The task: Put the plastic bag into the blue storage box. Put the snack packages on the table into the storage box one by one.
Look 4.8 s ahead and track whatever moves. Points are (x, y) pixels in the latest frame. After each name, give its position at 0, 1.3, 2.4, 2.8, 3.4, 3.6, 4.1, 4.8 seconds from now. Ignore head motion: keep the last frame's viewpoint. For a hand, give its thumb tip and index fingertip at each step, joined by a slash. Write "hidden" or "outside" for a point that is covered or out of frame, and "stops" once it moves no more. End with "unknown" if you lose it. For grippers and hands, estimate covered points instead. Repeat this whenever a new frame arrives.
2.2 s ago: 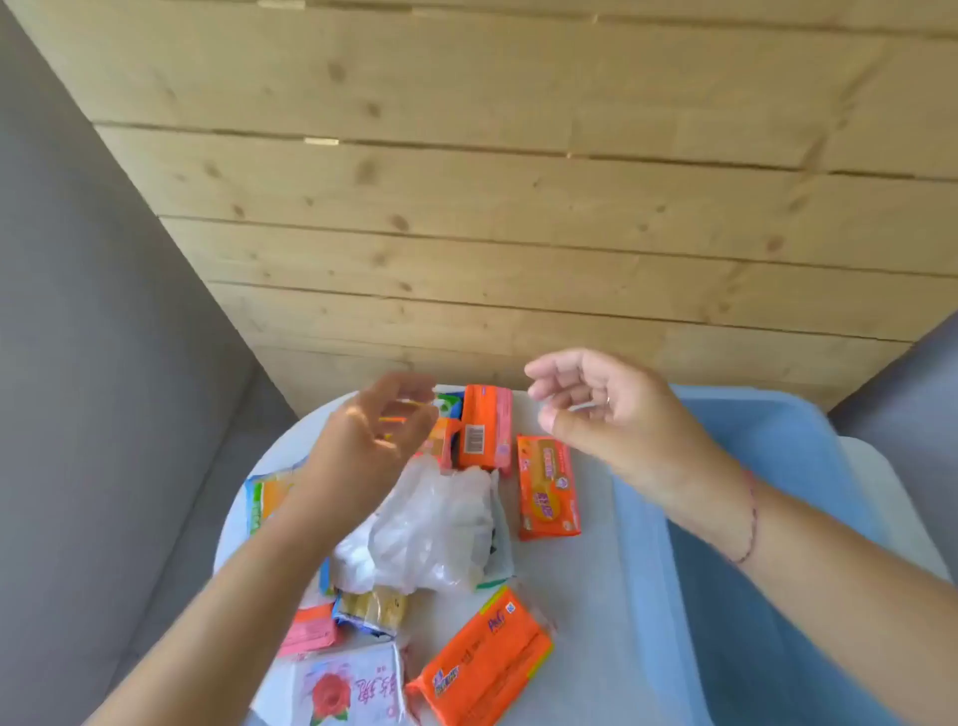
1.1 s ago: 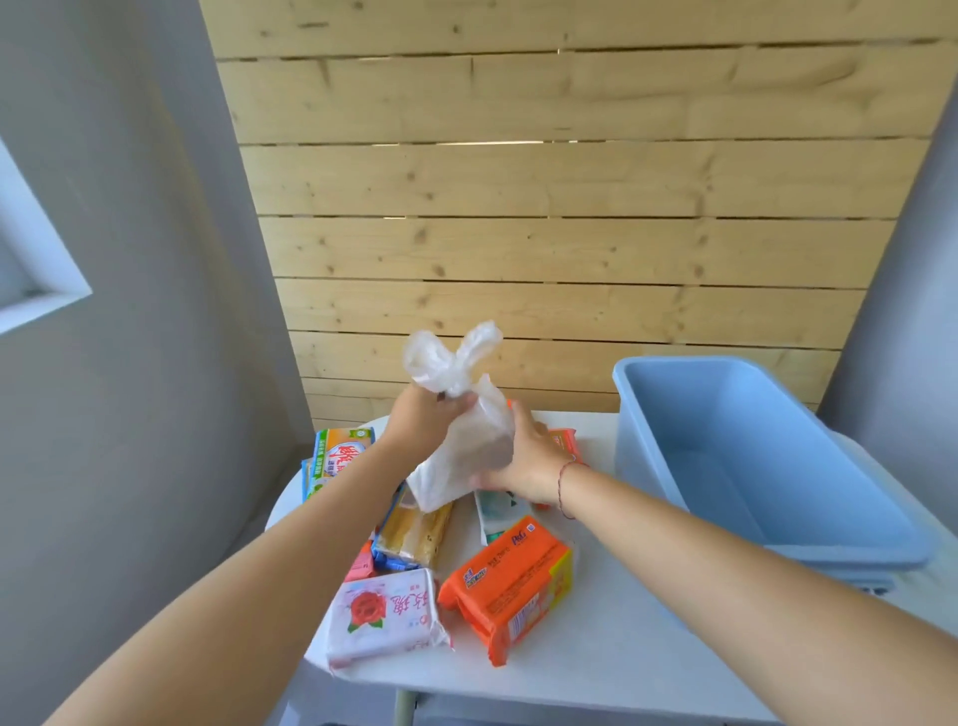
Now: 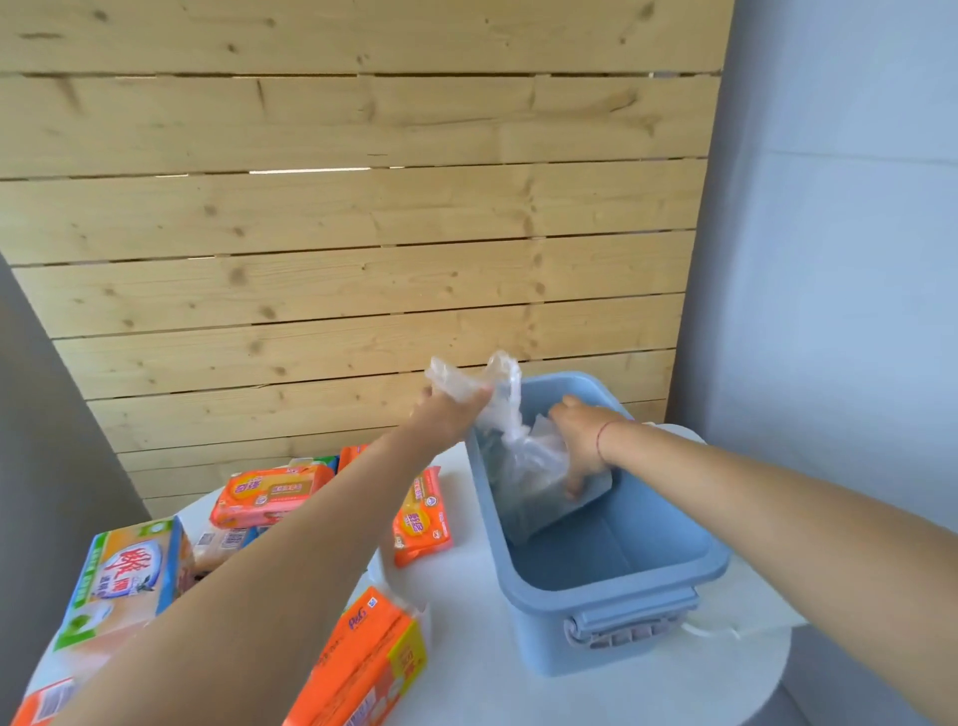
white translucent plastic bag: (531, 472) (511, 558) (514, 602) (503, 557) stops
large tan, green and blue multipack: (127, 587) (127, 587) (127, 587) (162, 573) (558, 471) (572, 603) (540, 632) (530, 628)
left hand: (497, 382)/(467, 384) (458, 491)/(433, 421) (225, 529)/(149, 480) (187, 561)/(103, 541) (518, 452)/(510, 446) (477, 497)/(456, 451) (458, 513)/(460, 458) (458, 511)/(461, 462)
right hand: (568, 500)/(557, 424) (519, 561)/(483, 491) (544, 608)/(504, 560) (550, 528)/(500, 496) (542, 475)/(510, 464) (565, 641)/(528, 566) (522, 618)/(536, 585) (559, 659)/(506, 573)

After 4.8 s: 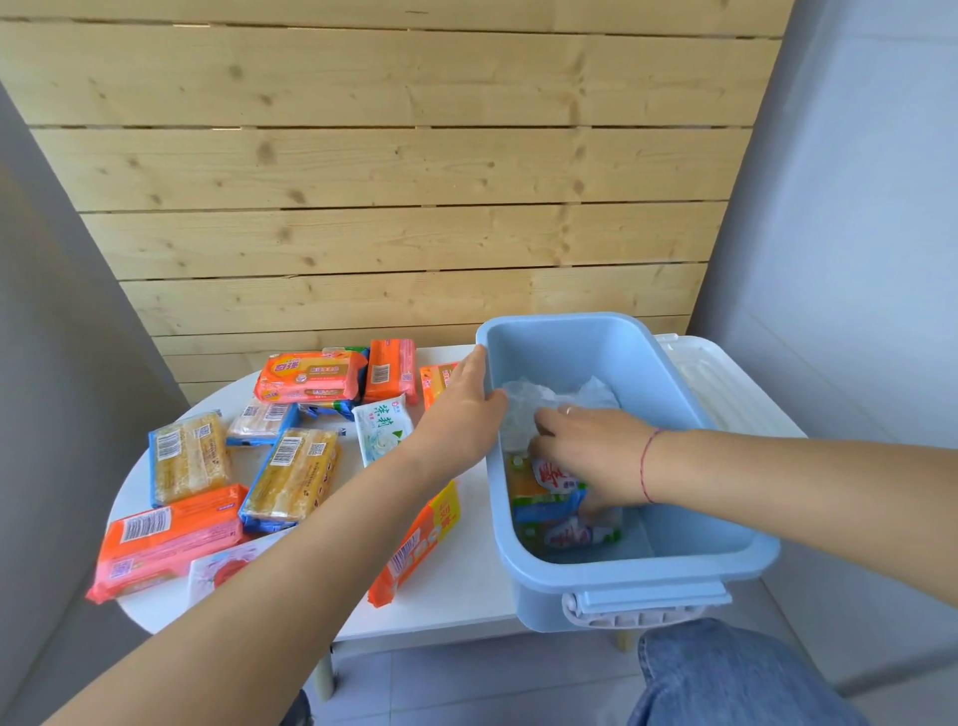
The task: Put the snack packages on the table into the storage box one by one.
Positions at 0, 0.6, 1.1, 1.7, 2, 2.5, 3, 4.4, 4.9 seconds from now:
large tan, green and blue multipack: (557, 494) (553, 489) (556, 467) stops
large orange pack with yellow end: (416, 542) (416, 542) (399, 444) (616, 464) (559, 512) (550, 525) (574, 530) (583, 532) (618, 534)
yellow pack with blue trim: (292, 477) (292, 477) (292, 477) (292, 477) (292, 477) (292, 477) (292, 477) (652, 470) (644, 502)
left hand: (501, 385)/(502, 343) (423, 433)/(392, 404) (420, 452)/(385, 392) (616, 466)/(595, 373) (520, 407)/(488, 348) (513, 401)/(482, 345) (466, 381)/(442, 358) (661, 417)/(653, 451) (597, 550)/(618, 559)
right hand: (583, 518)/(536, 448) (578, 522)/(558, 456) (573, 420)/(550, 354) (622, 506)/(586, 401) (575, 556)/(570, 508) (572, 546)/(558, 503) (538, 520)/(546, 493) (671, 521)/(604, 393) (667, 538)/(634, 462)

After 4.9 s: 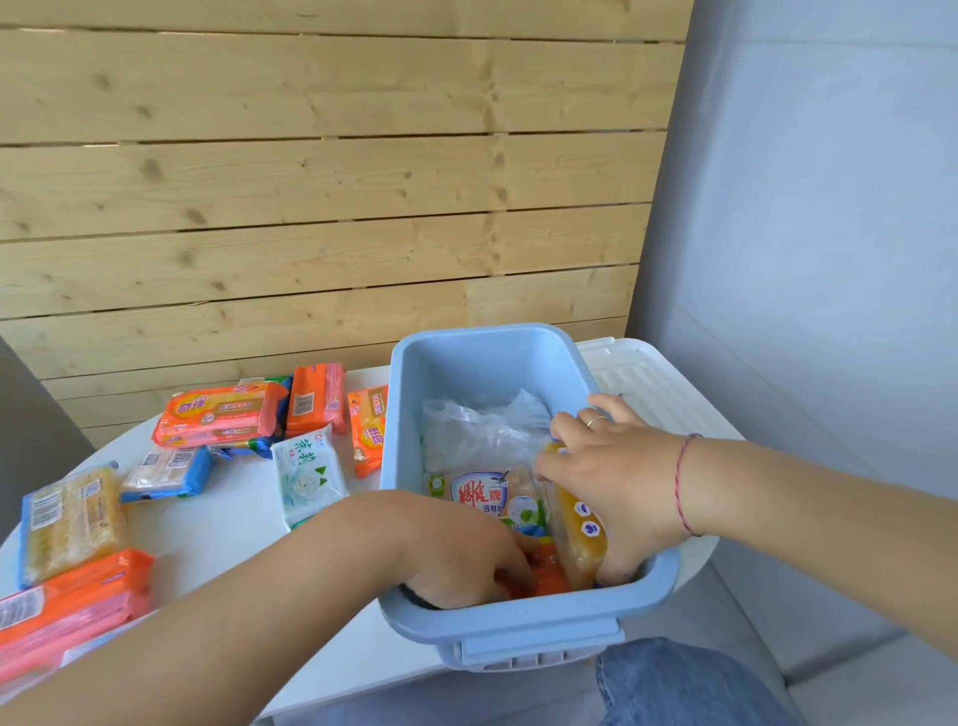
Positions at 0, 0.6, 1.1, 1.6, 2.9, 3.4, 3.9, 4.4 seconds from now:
large orange pack with yellow end: (542, 570) (526, 570) (566, 582) (534, 580) (499, 578) stops
yellow pack with blue trim: (576, 524) (573, 525) (595, 501) (582, 532) stops
left hand: (522, 589)/(549, 592) (522, 531)/(524, 529) (564, 571)/(609, 551) (535, 539)/(596, 553) (563, 582)/(588, 585) (543, 589)/(611, 599) (320, 450)/(348, 406) (341, 455)/(281, 468)
right hand: (595, 566)/(561, 484) (595, 549)/(548, 465) (619, 533)/(553, 444) (615, 554)/(550, 482) (603, 505)/(546, 487) (601, 505)/(544, 477) (597, 506)/(545, 452) (535, 511)/(501, 451)

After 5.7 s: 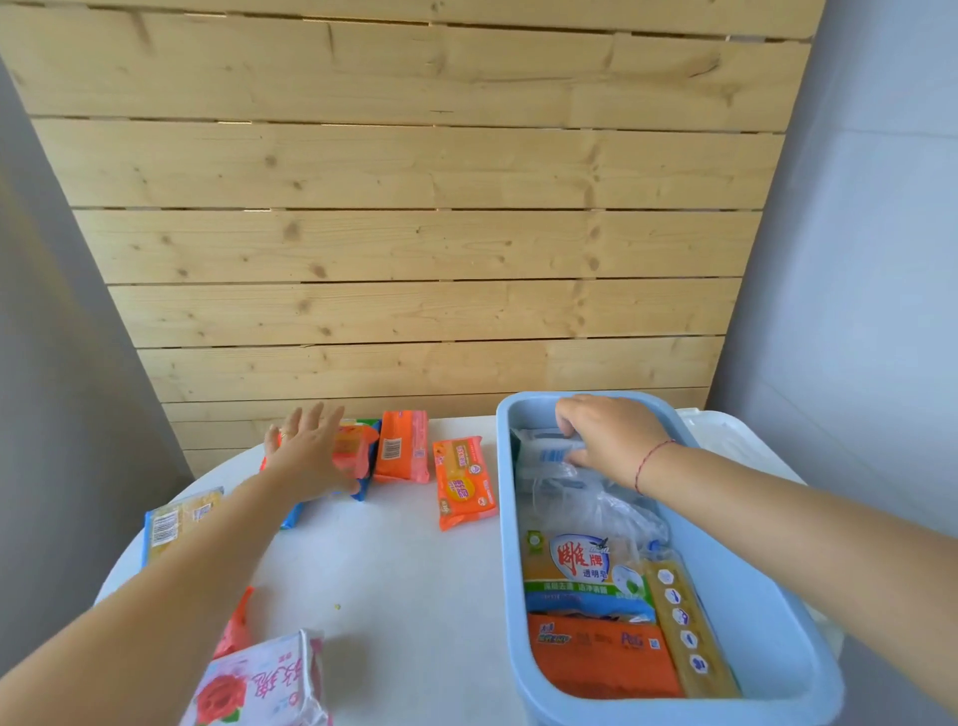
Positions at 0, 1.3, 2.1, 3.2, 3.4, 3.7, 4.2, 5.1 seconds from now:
white and green packet: (548, 454) (571, 440) stops
orange and pink pack with logo: (337, 449) (568, 473) (563, 483) (571, 459) stops
blue and green pack: (365, 457) (365, 457) (351, 443) (612, 483) (585, 501) (587, 508) (575, 491) (575, 491)
orange and pink pack with barcode: (403, 446) (403, 446) (403, 446) (403, 446) (403, 446) (403, 446) (408, 438) (434, 376)
left hand: (357, 486)/(336, 406) (497, 436)/(523, 444) (372, 471)/(330, 453) (571, 467)/(543, 410) (554, 497)/(536, 424) (545, 502)/(526, 436) (401, 440)/(392, 424) (462, 393)/(435, 342)
right hand: (566, 451)/(570, 430) (559, 466)/(554, 432) (575, 474)/(581, 449) (635, 484)/(605, 444) (596, 493)/(578, 449) (595, 501)/(605, 479) (595, 474)/(606, 456) (594, 454)/(597, 393)

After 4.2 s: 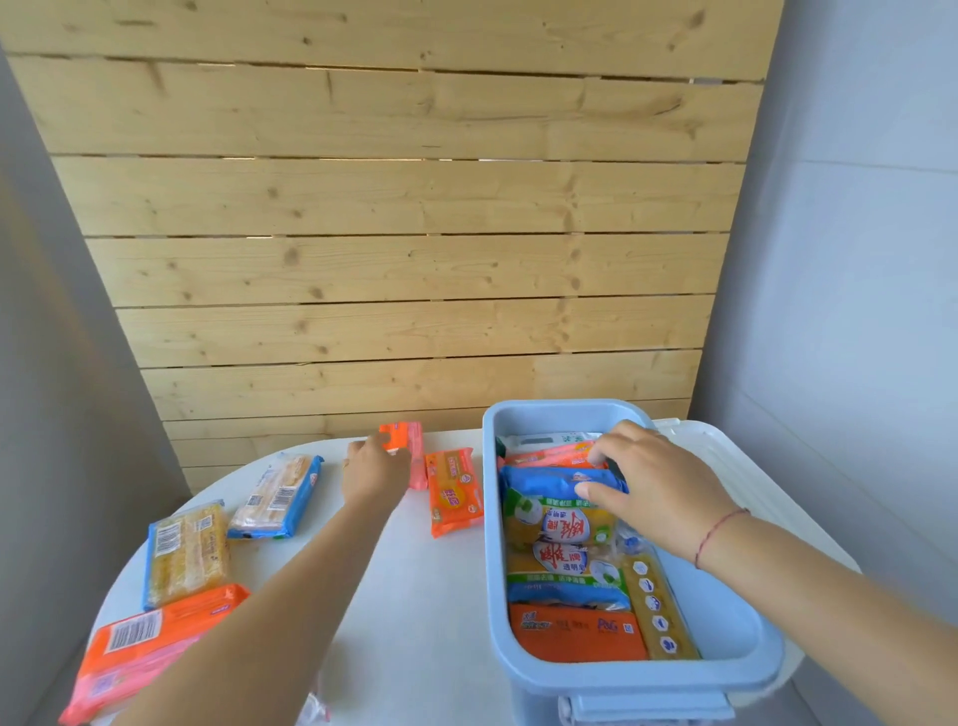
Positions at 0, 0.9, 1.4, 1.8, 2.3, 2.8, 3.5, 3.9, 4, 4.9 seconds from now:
orange and pink pack with barcode: (401, 449) (424, 388) (588, 509) (571, 537) (549, 522) stops
yellow pack with blue edge: (187, 554) (187, 554) (187, 554) (187, 554) (196, 536) (179, 504) (598, 550) (582, 574) (575, 573) (526, 580)
left hand: (395, 451)/(386, 436) (451, 403)/(425, 357) (576, 530)/(577, 432) (561, 507)/(551, 452) (235, 525)/(166, 520) (220, 520)/(154, 512) (578, 549)/(567, 435) (576, 549)/(540, 445) (574, 548)/(540, 446) (301, 544)/(306, 493)
right hand: (573, 476)/(584, 459) (569, 455)/(573, 400) (574, 509)/(565, 470) (566, 532)/(568, 504) (543, 505)/(548, 479) (516, 526)/(516, 501) (590, 550)/(587, 503) (576, 574)/(571, 525) (565, 570)/(558, 519) (386, 531)/(377, 516)

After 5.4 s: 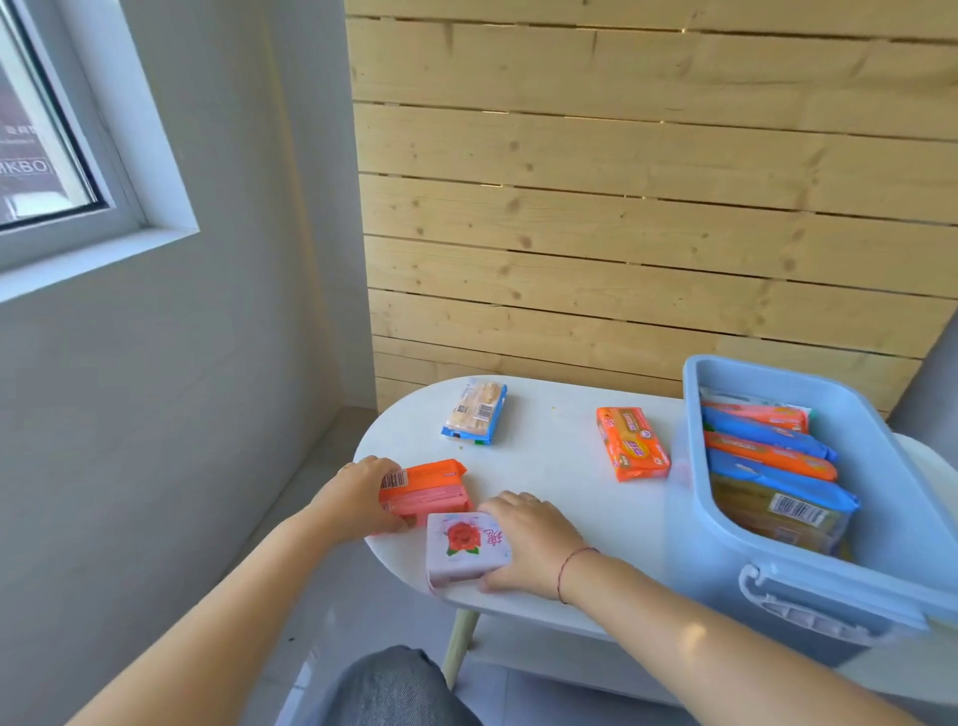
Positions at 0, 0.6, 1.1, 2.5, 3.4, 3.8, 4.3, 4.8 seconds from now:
white pack with rose picture: (472, 545) (820, 465) (796, 513) (782, 509) stops
orange and pink pack with barcode: (419, 491) (502, 493) (502, 493) (635, 420) (773, 536) (803, 547) stops
small clear and blue packet: (476, 410) (476, 410) (476, 410) (476, 410) (476, 410) (490, 402) (578, 355) (880, 410)
left hand: (411, 519)/(400, 472) (653, 429)/(643, 402) (751, 507)/(751, 460) (625, 451)/(631, 372) (716, 451)/(733, 426) (509, 422)/(466, 396) (603, 381)/(575, 356) (864, 457)/(823, 419)
right hand: (481, 577)/(480, 509) (815, 515)/(825, 437) (777, 516)/(754, 469) (655, 422)/(645, 383) (794, 547)/(793, 537) (717, 441)/(718, 442) (710, 375)/(721, 336) (875, 359)/(884, 338)

